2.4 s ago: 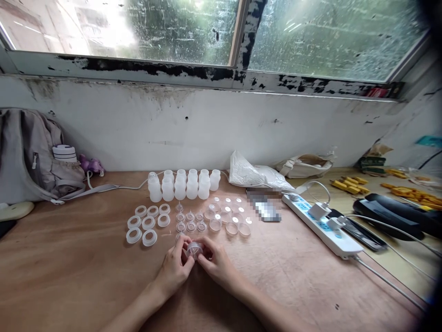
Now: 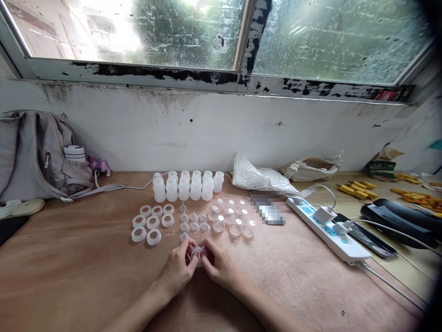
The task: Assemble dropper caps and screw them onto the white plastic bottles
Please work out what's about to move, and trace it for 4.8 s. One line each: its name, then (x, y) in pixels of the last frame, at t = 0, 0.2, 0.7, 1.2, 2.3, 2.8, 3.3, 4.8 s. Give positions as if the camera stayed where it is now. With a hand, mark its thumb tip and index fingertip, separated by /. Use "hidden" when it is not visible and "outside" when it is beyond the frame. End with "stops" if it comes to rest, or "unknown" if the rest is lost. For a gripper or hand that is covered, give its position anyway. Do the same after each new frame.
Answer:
white screw collar with clear teat: (198, 253) (197, 254) (192, 256) (191, 256) (200, 244) (200, 244) (202, 237) (197, 248)
white plastic bottle: (172, 191) (172, 191) (172, 191) (172, 191) (174, 195) (172, 247) (172, 241) (181, 256)
left hand: (197, 253)/(197, 252) (196, 255)/(196, 253) (190, 254)/(190, 251) (194, 250)/(192, 247) (174, 194)/(173, 192) (165, 249)/(170, 245) (180, 244)/(172, 220) (181, 265)/(186, 244)
right hand: (203, 254)/(200, 255) (202, 257)/(199, 257) (200, 258)/(192, 253) (200, 247)/(198, 249) (206, 236)/(204, 239) (205, 237)/(204, 239) (210, 233)/(207, 233) (206, 240)/(214, 252)

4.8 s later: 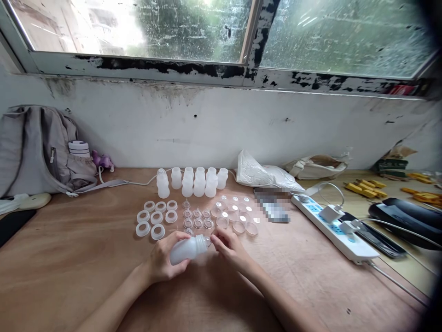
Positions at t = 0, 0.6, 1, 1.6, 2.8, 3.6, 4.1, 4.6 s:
white screw collar with clear teat: (202, 243) (204, 249) (204, 240) (217, 259) (217, 247) (200, 233) (197, 232) (201, 241)
white plastic bottle: (185, 251) (186, 255) (187, 250) (196, 282) (202, 268) (187, 243) (184, 241) (186, 246)
clear dome cap: (222, 223) (222, 223) (222, 223) (222, 223) (222, 223) (221, 224) (219, 224) (208, 239)
left hand: (185, 260)/(191, 239) (185, 264)/(193, 242) (191, 259)/(191, 237) (205, 279)/(214, 278) (213, 277)/(214, 261) (193, 252)/(190, 231) (189, 248)/(187, 228) (189, 255)/(192, 233)
right hand: (211, 236)/(218, 248) (210, 239)/(218, 252) (212, 239)/(211, 236) (214, 258)/(213, 254) (209, 243)/(210, 247) (225, 223)/(220, 217) (228, 217)/(222, 218) (212, 229)/(210, 232)

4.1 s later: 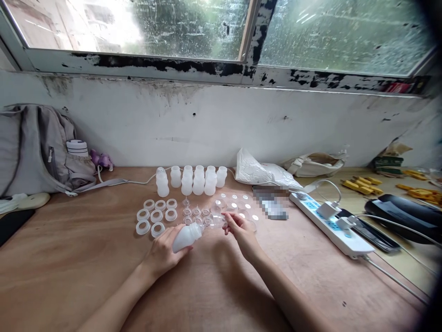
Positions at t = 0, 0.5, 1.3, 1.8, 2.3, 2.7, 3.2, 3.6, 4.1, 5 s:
white screw collar with clear teat: (197, 230) (200, 239) (201, 241) (201, 242) (201, 241) (201, 242) (210, 258) (212, 265) (212, 249) (174, 172)
white plastic bottle: (184, 239) (186, 244) (186, 245) (186, 246) (186, 246) (186, 246) (195, 260) (197, 267) (197, 252) (175, 185)
clear dome cap: (218, 221) (207, 237) (208, 239) (208, 240) (207, 240) (207, 240) (219, 257) (220, 265) (220, 248) (174, 167)
left hand: (189, 246)/(187, 226) (189, 252)/(192, 231) (189, 254)/(191, 232) (188, 255)/(191, 232) (186, 254)/(191, 232) (187, 255)/(191, 232) (196, 273)/(201, 245) (198, 279)/(204, 251) (198, 262)/(199, 239) (157, 219)/(158, 217)
right hand: (227, 215)/(222, 216) (211, 227)/(210, 230) (210, 230)/(211, 234) (211, 230)/(212, 234) (211, 231)/(211, 234) (211, 231)/(211, 235) (213, 228)/(204, 246) (212, 232)/(208, 252) (214, 228)/(212, 237) (168, 173)/(171, 168)

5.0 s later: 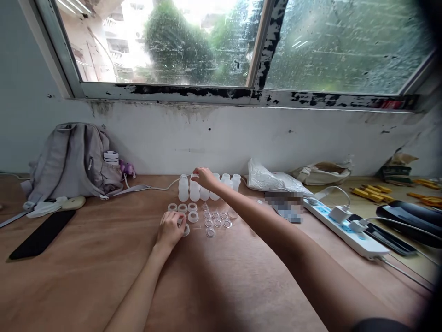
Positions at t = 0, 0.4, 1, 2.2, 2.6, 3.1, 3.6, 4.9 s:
white screw collar ring: (185, 230) (185, 230) (189, 230) (224, 233) (223, 234) (225, 234) (227, 234) (228, 241)
clear silicone teat: (210, 231) (210, 231) (210, 233) (227, 234) (224, 236) (224, 236) (225, 236) (225, 244)
left hand: (184, 220)/(184, 218) (187, 223)/(184, 219) (194, 229)/(191, 222) (228, 240)/(224, 226) (227, 243)/(222, 228) (227, 241)/(219, 235) (224, 237)/(223, 233) (225, 238)/(225, 239)
right hand: (191, 179)/(193, 175) (193, 179)/(192, 175) (211, 227)/(212, 225) (231, 239)/(227, 228) (231, 238)/(228, 229) (232, 236)/(230, 228) (233, 235)/(229, 232) (228, 237)/(224, 236)

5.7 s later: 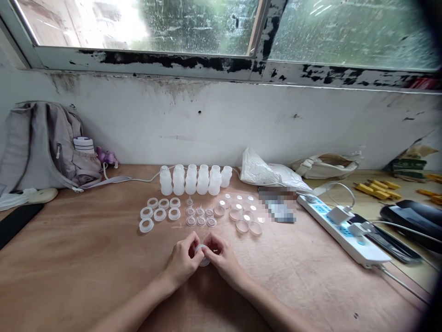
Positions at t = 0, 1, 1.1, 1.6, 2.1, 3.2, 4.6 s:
white screw collar ring: (203, 255) (202, 241) (202, 242) (202, 242) (202, 242) (202, 243) (202, 248)
clear silicone teat: (203, 255) (202, 246) stops
left hand: (202, 249)/(199, 252) (200, 247)/(203, 239) (199, 248)/(203, 240) (199, 248)/(202, 241) (200, 249)/(202, 242) (201, 248)/(201, 242) (201, 248)/(202, 246)
right hand: (201, 246)/(207, 253) (204, 245)/(202, 240) (204, 245)/(202, 240) (206, 247)/(203, 242) (204, 245)/(204, 244) (205, 247)/(203, 243) (204, 246)/(205, 248)

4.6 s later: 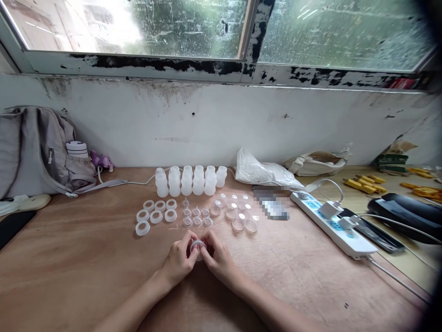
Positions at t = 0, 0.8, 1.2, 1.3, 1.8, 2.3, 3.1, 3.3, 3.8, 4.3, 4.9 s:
white screw collar ring: (198, 247) (193, 248) (195, 245) (194, 243) (173, 227) (169, 219) (172, 219) (173, 217) (183, 219) (187, 225) (184, 227)
clear silicone teat: (198, 248) (196, 246) (198, 242) (198, 240) (175, 222) (169, 214) (171, 215) (172, 213) (177, 217) (180, 221) (179, 223)
white plastic bottle: (186, 185) (186, 185) (186, 185) (186, 185) (186, 185) (185, 186) (196, 236) (197, 234) (204, 230) (206, 235) (203, 242)
left hand: (197, 247)/(198, 246) (197, 244)/(197, 240) (200, 244)/(201, 238) (201, 245)/(200, 239) (172, 219)/(177, 216) (166, 212)/(170, 211) (166, 214)/(169, 212) (168, 215)/(169, 212) (179, 222)/(180, 215) (184, 227)/(184, 219) (183, 225)/(184, 217)
right hand: (200, 245)/(201, 247) (200, 239)/(202, 241) (204, 238)/(206, 242) (203, 239)/(206, 243) (192, 187)/(189, 180) (188, 185)/(185, 185) (202, 237)/(200, 223) (196, 246)/(195, 225) (204, 240)/(202, 222) (204, 244)/(202, 228) (210, 224)/(203, 235)

